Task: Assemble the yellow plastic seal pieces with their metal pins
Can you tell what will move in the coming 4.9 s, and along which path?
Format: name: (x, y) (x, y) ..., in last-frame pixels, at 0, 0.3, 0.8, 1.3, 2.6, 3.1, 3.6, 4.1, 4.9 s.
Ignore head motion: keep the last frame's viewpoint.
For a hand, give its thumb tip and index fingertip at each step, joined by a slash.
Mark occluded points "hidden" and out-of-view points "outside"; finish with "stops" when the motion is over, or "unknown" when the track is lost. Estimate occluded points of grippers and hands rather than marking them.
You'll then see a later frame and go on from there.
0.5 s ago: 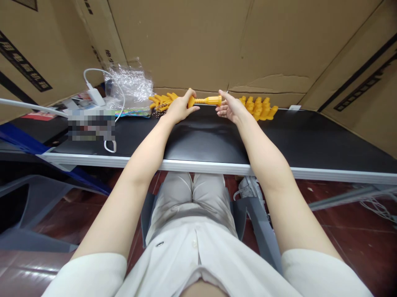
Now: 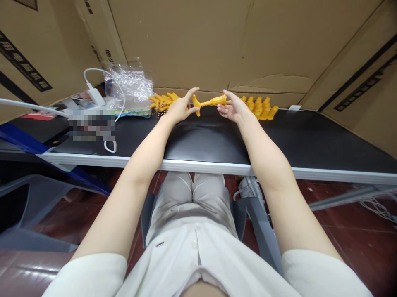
assembled yellow plastic T-handle and sleeve: (210, 101) (234, 93) (223, 103) (219, 106) (219, 107) (219, 107) (219, 107) hidden hidden
yellow T-handle with metal spiral pin: hidden hidden hidden hidden hidden hidden hidden (174, 101) (187, 97)
yellow flared plastic sleeve: hidden hidden hidden hidden hidden hidden (230, 116) (218, 115) (213, 106)
left hand: (195, 111)/(198, 91) (194, 110)/(197, 90) (194, 110)/(197, 92) (194, 110)/(197, 93) (191, 109)/(194, 101) (180, 119)/(178, 114) (179, 121)/(181, 115) (181, 99)/(179, 95) (186, 77)/(183, 78)
right hand: (222, 89)/(220, 98) (234, 88)/(235, 92) (222, 110)/(225, 105) (219, 112)/(222, 108) (243, 104)/(240, 97) unknown

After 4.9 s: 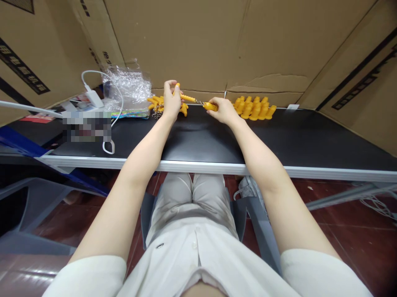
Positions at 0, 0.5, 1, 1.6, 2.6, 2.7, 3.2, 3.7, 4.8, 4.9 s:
yellow T-handle with metal spiral pin: (185, 97) (188, 98) (191, 100) stops
left hand: (183, 78)/(181, 79) (190, 84)/(187, 82) (188, 104)/(193, 90) (188, 107)/(191, 98) (187, 107)/(186, 101) (187, 107)/(186, 101) (189, 108)/(188, 102) (191, 107)/(187, 101) stops
right hand: (208, 112)/(206, 107) (206, 110)/(203, 103) (205, 109)/(202, 102) (200, 110)/(204, 101) (205, 92)/(211, 103) (205, 92)/(212, 103) (212, 83)/(207, 107) (205, 91)/(212, 102) (205, 107)/(205, 102) (205, 108)/(205, 104)

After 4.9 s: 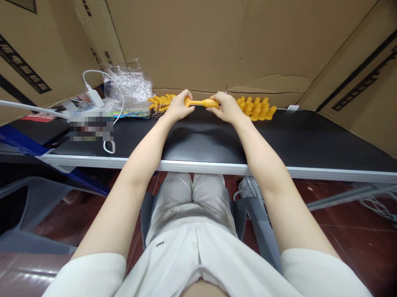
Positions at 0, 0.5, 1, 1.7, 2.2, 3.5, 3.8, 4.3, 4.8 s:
right hand: (206, 108)/(206, 104) (202, 109)/(213, 108) (205, 110)/(208, 106) (204, 110)/(214, 109) (205, 111)/(207, 105) stops

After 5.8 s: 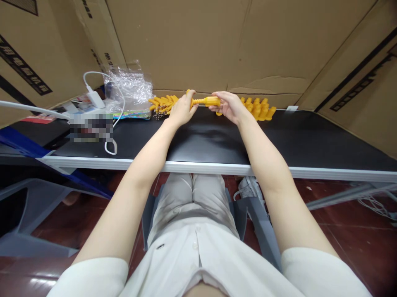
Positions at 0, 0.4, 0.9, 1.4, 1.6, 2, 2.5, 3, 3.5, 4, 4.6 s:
yellow T-handle with metal spiral pin: (196, 101) (200, 100) (224, 92) (208, 99) (211, 103) stops
yellow flared plastic sleeve: (213, 101) (220, 98) (237, 91) (226, 101) (222, 103) (214, 110) (214, 110) hidden hidden hidden hidden
yellow T-handle with metal spiral pin: hidden hidden hidden hidden hidden hidden hidden (167, 103) (169, 90) (175, 95) (187, 96)
yellow flared plastic sleeve: hidden hidden hidden hidden hidden hidden (242, 119) (213, 120) (207, 118) (205, 115) (206, 112)
left hand: (195, 106)/(196, 93) (203, 107)/(196, 86) (196, 119)/(196, 112) (196, 120)/(196, 115) (196, 120)/(196, 115) (183, 111)/(185, 108) (175, 112)/(175, 106) (176, 114)/(176, 110) (174, 92)/(173, 91) (179, 87)/(176, 83) (186, 89)/(189, 86)
right hand: (209, 88)/(213, 95) (223, 85)/(221, 93) (228, 84)/(227, 86) (209, 109)/(205, 106) (207, 114)/(206, 108) (241, 109)/(240, 110) (245, 115)/(240, 110) (210, 124)/(206, 116) (204, 124)/(207, 120) (204, 120)/(202, 115) (204, 117)/(203, 113)

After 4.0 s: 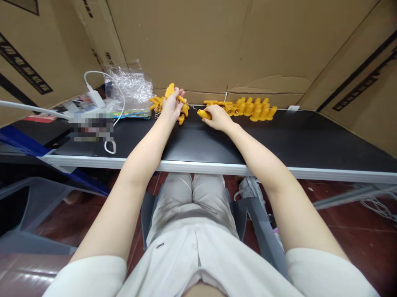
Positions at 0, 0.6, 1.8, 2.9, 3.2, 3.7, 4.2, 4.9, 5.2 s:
yellow T-handle with metal spiral pin: (175, 94) (186, 96) (191, 102) stops
yellow flared plastic sleeve: (205, 115) (205, 111) (208, 104) (211, 100) stops
left hand: (178, 86)/(176, 82) (186, 88)/(188, 86) (190, 109)/(187, 99) (195, 101)/(188, 96) (195, 102)/(187, 96) (200, 102)/(191, 100) (198, 102)/(191, 100) (197, 103)/(191, 100) (197, 107)/(192, 95)
right hand: (204, 120)/(202, 115) (204, 117)/(203, 112) (206, 111)/(207, 100) (213, 84)/(208, 105) (204, 97)/(211, 101) (208, 85)/(215, 105) (205, 103)/(212, 99) (206, 101)/(213, 99) (205, 99)/(212, 96)

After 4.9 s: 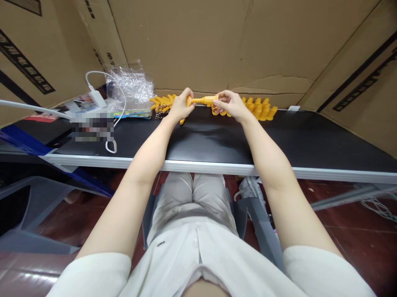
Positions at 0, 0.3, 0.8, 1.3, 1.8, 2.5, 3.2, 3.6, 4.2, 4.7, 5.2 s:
yellow T-handle with metal spiral pin: (194, 101) (193, 102) (209, 92) (211, 99) (211, 100) (212, 101) (212, 101) (212, 101) (212, 101) (212, 101) hidden
yellow flared plastic sleeve: (210, 100) (210, 99) (218, 100) (211, 105) (206, 110) (206, 110) (206, 110) (206, 110) hidden hidden hidden
yellow T-handle with metal spiral pin: hidden hidden hidden hidden hidden (185, 111) (185, 111) (184, 101) (186, 94) (193, 105) (192, 106)
yellow flared plastic sleeve: hidden hidden hidden hidden hidden (255, 115) (243, 119) (225, 117) (211, 112) (209, 110) (208, 106)
left hand: (198, 104)/(192, 100) (198, 107)/(193, 95) (188, 107)/(189, 109) (189, 107)/(189, 110) (189, 108)/(190, 112) (180, 118)/(180, 115) (183, 118)/(181, 113) (182, 111)/(184, 102) (187, 98)/(187, 95) (195, 108)/(194, 99) (187, 113)/(192, 103)
right hand: (207, 101)/(214, 99) (206, 99)/(213, 96) (214, 102)/(210, 95) (210, 112)/(203, 107) (207, 111)/(203, 99) (255, 111)/(258, 101) (229, 109)/(240, 108) (220, 118)/(224, 116) (214, 117)/(210, 112) (211, 115)/(207, 109) (206, 113)/(205, 102)

